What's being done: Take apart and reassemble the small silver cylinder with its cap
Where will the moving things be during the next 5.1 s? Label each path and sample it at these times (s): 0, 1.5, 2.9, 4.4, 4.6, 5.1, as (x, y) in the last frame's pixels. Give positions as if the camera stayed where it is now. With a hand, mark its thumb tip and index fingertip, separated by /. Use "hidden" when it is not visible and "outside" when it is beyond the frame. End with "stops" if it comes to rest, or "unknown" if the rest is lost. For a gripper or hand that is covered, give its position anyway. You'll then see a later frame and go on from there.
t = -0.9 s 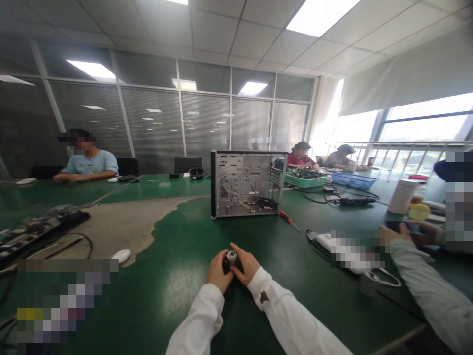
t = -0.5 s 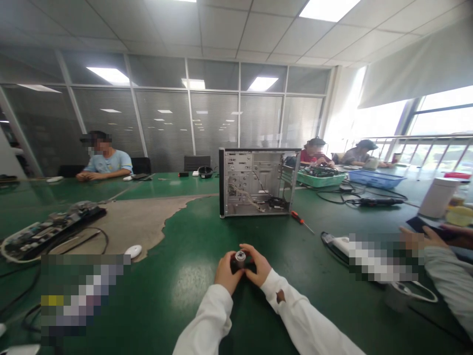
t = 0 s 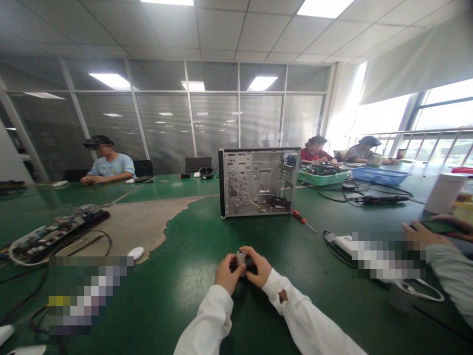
small silver cylinder: (241, 259) (246, 254) (247, 256) (260, 243) (249, 250) (248, 255)
left hand: (244, 267)/(241, 259) (233, 251)/(235, 248) (236, 257)/(236, 252) (233, 251)/(239, 254) (232, 251)/(237, 252) (230, 252)/(233, 251)
right hand: (251, 274)/(241, 251) (252, 249)/(245, 258) (245, 261)/(252, 251) (271, 240)/(253, 248) (253, 255)/(251, 247) (252, 267)/(246, 246)

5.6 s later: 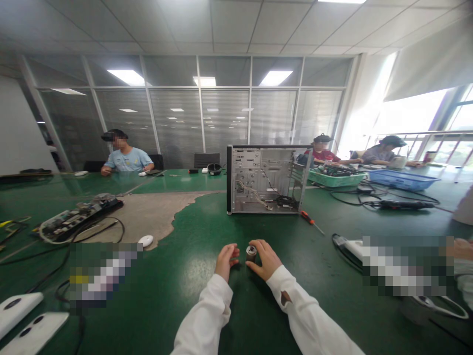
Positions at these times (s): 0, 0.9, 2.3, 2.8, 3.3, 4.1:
small silver cylinder: (251, 253) (246, 256) (239, 253) (239, 253) (247, 262) (375, 279)
left hand: (233, 246)/(237, 246) (250, 264)/(247, 251) (239, 265)/(239, 249) (234, 264)/(238, 250) (238, 264)/(243, 252) (238, 262)/(242, 251)
right hand: (251, 264)/(250, 245) (256, 266)/(246, 246) (274, 258)/(267, 250) (271, 258)/(264, 247) (251, 272)/(243, 259) (328, 273)/(323, 252)

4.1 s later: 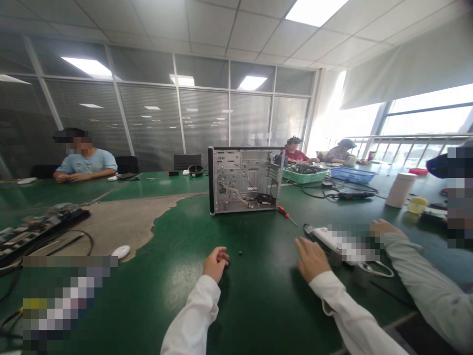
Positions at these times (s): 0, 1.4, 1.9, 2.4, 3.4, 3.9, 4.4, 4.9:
small silver cylinder: (361, 275) hidden hidden (349, 271) (233, 249) (234, 252) (232, 251) (232, 247)
left hand: (223, 261)/(226, 250) (224, 260)/(227, 250) (223, 261)/(227, 250) (223, 261)/(227, 250) (234, 257)/(233, 247) (234, 255)/(234, 246) (230, 254)/(232, 243) (232, 254)/(220, 235)
right hand: (301, 259)/(296, 241) (342, 245)/(341, 244) (346, 249)/(343, 244) (339, 272)/(337, 261) (237, 263)/(230, 242) (237, 248)/(237, 241) (244, 239)/(239, 244) (245, 239)/(240, 244)

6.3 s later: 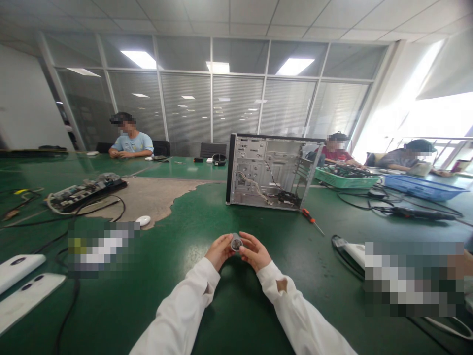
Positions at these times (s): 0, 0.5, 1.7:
small silver cylinder: (236, 244) (241, 239) (246, 241)
left hand: (233, 236)/(234, 237) (227, 233)/(237, 240) (239, 244)/(241, 246)
right hand: (241, 248)/(241, 235) (245, 241)/(242, 236) (248, 237)/(247, 240)

